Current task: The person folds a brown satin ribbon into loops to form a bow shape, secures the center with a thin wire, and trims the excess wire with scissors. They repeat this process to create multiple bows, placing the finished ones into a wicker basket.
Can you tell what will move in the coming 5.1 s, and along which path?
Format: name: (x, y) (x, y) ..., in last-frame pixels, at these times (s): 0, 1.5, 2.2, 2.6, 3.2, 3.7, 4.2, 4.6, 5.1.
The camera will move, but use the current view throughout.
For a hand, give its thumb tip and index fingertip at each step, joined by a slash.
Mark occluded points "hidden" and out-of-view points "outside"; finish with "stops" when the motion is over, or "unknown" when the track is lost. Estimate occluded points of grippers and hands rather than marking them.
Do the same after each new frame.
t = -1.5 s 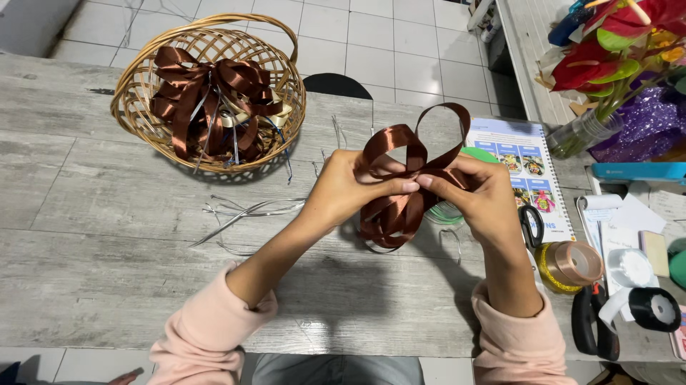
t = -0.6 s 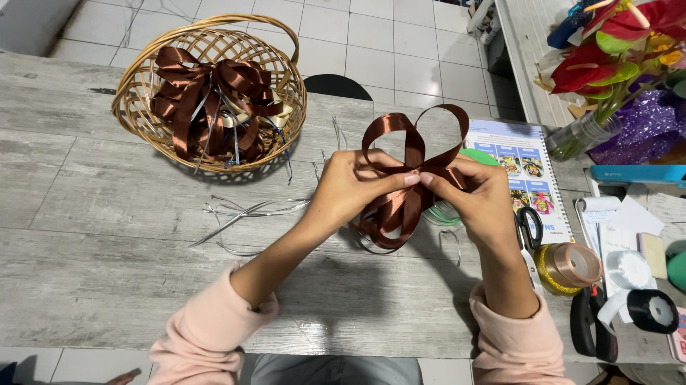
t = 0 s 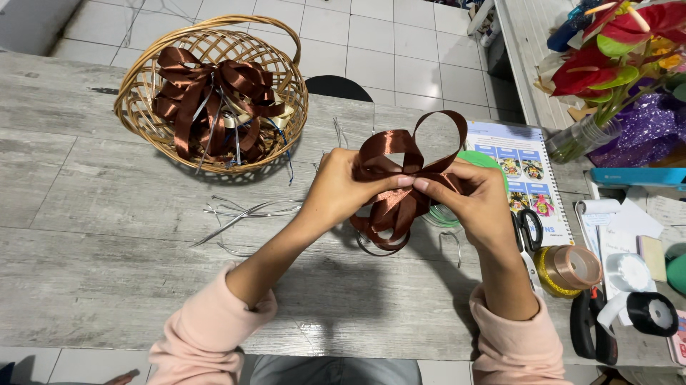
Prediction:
brown satin ribbon bow: (409, 180) (341, 181) (312, 166) (320, 155) (402, 174) (406, 181) (416, 186) (411, 184) (419, 185)
thin silver wire tie: hidden hidden (374, 175) (405, 124) (403, 215) (370, 209) (363, 214) (365, 211) (370, 209)
left hand: (407, 185)/(400, 174) (350, 195)/(342, 176) (314, 169)/(304, 163) (323, 158)/(314, 146) (410, 173)/(399, 166) (425, 189)/(411, 180) (431, 190)/(417, 182) (431, 189)/(414, 182) (429, 190)/(422, 183)
right hand: (412, 186)/(416, 176) (345, 213)/(348, 196) (407, 184)/(395, 178) (468, 142)/(466, 121) (475, 172)/(457, 169) (428, 193)/(433, 181) (431, 188)/(435, 182) (425, 196)/(431, 184) (429, 189)/(440, 193)

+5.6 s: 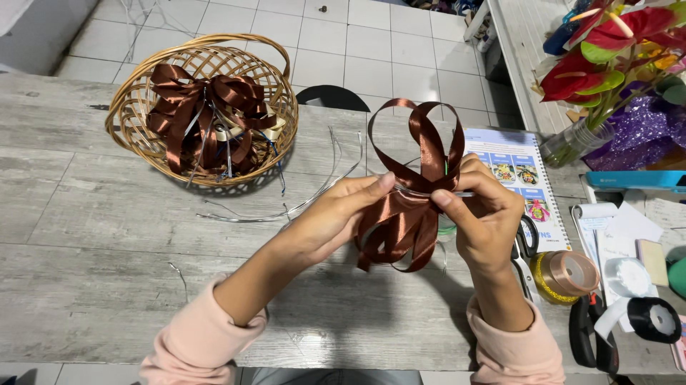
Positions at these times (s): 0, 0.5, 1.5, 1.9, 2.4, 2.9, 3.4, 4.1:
brown satin ribbon bow: (418, 192) (413, 186) (396, 193) (395, 209) (389, 220) (395, 217) (396, 212) (395, 206)
thin silver wire tie: (409, 191) (407, 185) (405, 201) (412, 222) (412, 240) (405, 231) (400, 223) (403, 217)
left hand: (395, 179)/(417, 191) (390, 175)/(392, 152) (384, 203)/(380, 211) (414, 217)/(405, 213) (418, 238)/(415, 234) (418, 231)/(414, 229) (411, 219)/(405, 222) (409, 212)/(405, 216)
right hand: (435, 191)/(442, 195) (428, 188)/(435, 193) (405, 199)/(411, 199) (416, 215)/(422, 214) (405, 231)/(406, 234) (412, 193)/(406, 196) (443, 175)/(440, 120) (413, 209)/(424, 210)

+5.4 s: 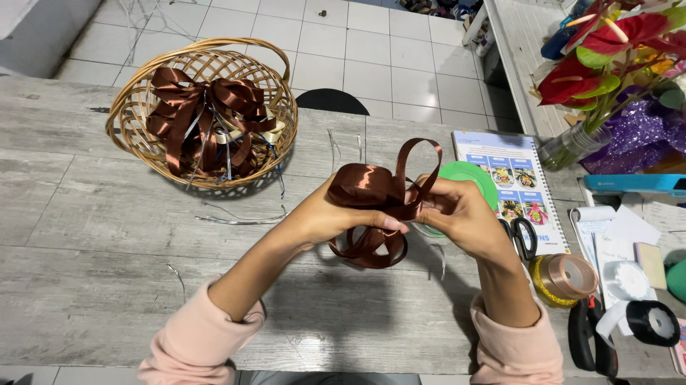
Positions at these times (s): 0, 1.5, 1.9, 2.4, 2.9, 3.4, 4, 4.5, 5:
brown satin ribbon bow: (390, 209) (394, 246) (400, 233) (401, 201) (407, 199) (415, 249) (400, 216) (400, 194) (405, 239)
left hand: (412, 238)/(411, 200) (365, 250)/(390, 249) (377, 243)/(396, 239) (406, 212)/(408, 199) (402, 208)/(408, 195) (398, 254)/(423, 243) (398, 224)/(396, 211) (397, 213)/(404, 194) (394, 245)/(413, 240)
right hand: (403, 217)/(406, 207) (413, 248)/(413, 247) (395, 240)/(403, 225) (417, 200)/(420, 205) (413, 210)/(427, 202) (421, 255)/(425, 241) (410, 228)/(424, 222) (414, 205)/(422, 211) (403, 238)/(403, 231)

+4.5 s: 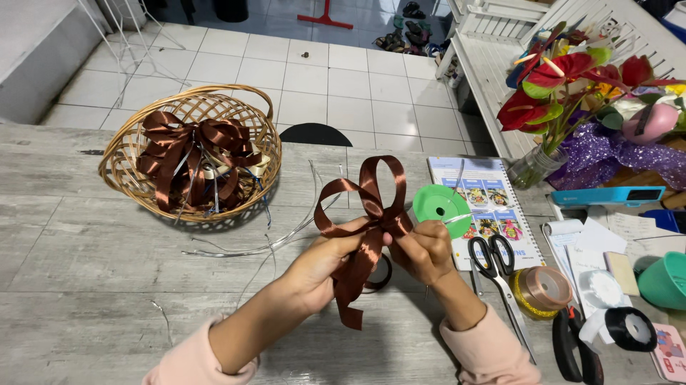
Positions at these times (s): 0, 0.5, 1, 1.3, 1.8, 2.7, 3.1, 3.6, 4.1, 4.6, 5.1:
brown satin ribbon bow: (377, 221) (382, 262) (382, 248) (372, 223) (378, 222) (378, 234) (374, 218) (380, 240) (377, 237) (375, 232) (372, 231)
thin silver wire tie: (450, 220) hidden hidden hidden (463, 215) (445, 210) (439, 207) hidden hidden hidden hidden
left hand: (376, 238)/(381, 221) (373, 268)/(389, 262) (390, 262)/(389, 242) (371, 244)/(381, 223) (379, 235)/(389, 221) (373, 243)/(370, 223) (369, 222)/(374, 215) (380, 253)/(379, 233) (375, 245)/(375, 227) (375, 238)/(372, 226) (352, 228)/(359, 213)
right hand: (390, 230)/(398, 236) (380, 261)/(380, 255) (399, 254)/(402, 246) (381, 234)/(395, 235) (389, 237)/(403, 243) (372, 239)/(383, 231) (372, 232)/(383, 238) (394, 248)/(406, 258) (381, 240)/(388, 237) (376, 243)/(382, 234) (380, 229)/(387, 233)

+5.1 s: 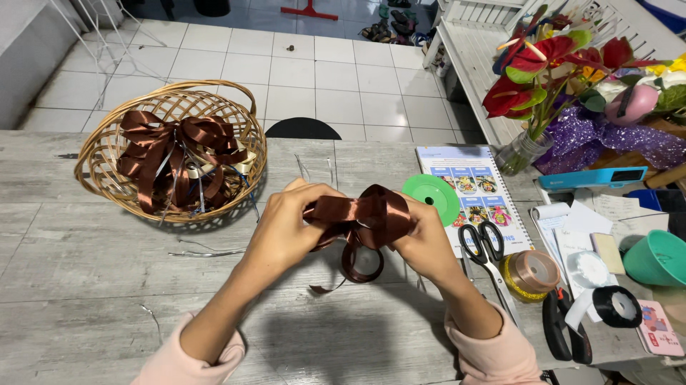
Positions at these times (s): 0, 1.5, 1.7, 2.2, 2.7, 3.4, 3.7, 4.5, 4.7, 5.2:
brown satin ribbon bow: (359, 222) (344, 159) (348, 161) (347, 193) (390, 209) (379, 219) (373, 206) (357, 197) (367, 202) (389, 228)
thin silver wire tie: hidden (376, 195) (363, 201) (377, 208) (391, 215) (369, 260) (358, 261) (367, 231) (369, 205) hidden
left hand: (339, 221)/(345, 205) (268, 150)/(304, 144) (332, 192)/(320, 174) (341, 194)/(334, 179) (353, 211)/(366, 193) (376, 226)/(366, 200) (379, 210)/(364, 198) (346, 192)/(340, 194) (359, 203)/(356, 199) (385, 233)/(371, 210)
right hand: (367, 220)/(374, 223) (380, 187)/(383, 224) (370, 202)/(365, 233) (395, 228)/(438, 170) (463, 174)/(454, 162) (443, 183)/(437, 188) (450, 198)/(426, 161) (398, 255)/(410, 244) (461, 235)/(456, 201) (399, 238)/(400, 230)

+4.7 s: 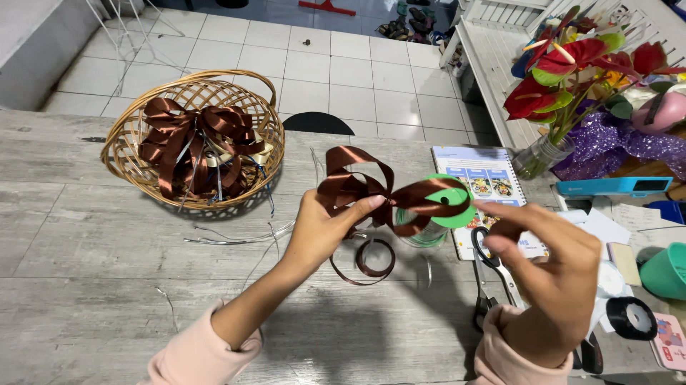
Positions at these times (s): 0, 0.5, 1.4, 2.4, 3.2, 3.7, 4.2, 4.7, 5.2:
brown satin ribbon bow: (388, 200) (410, 227) (414, 210) (411, 225) (414, 260) (412, 283) stops
thin silver wire tie: (390, 203) hidden hidden hidden (378, 278) (376, 288) stops
small black-handled scissors: (477, 291) (477, 291) (477, 291) (477, 291) (477, 291) (477, 291) (488, 323) (348, 374) (344, 343)
left hand: (380, 200)/(377, 196) (405, 232)/(391, 208) (404, 229)/(393, 215) (361, 260)/(355, 255) (323, 292)/(318, 293) (327, 292)/(319, 296) (326, 288)/(318, 293) (325, 283)/(321, 294) (325, 278)/(325, 275)
right hand: (486, 238)/(482, 203) (419, 238)/(420, 230) (418, 214)/(431, 216) (420, 221)/(422, 216) (422, 254)/(424, 249) (519, 298)/(524, 288) (503, 351)/(504, 347) outside (338, 362)/(353, 369)

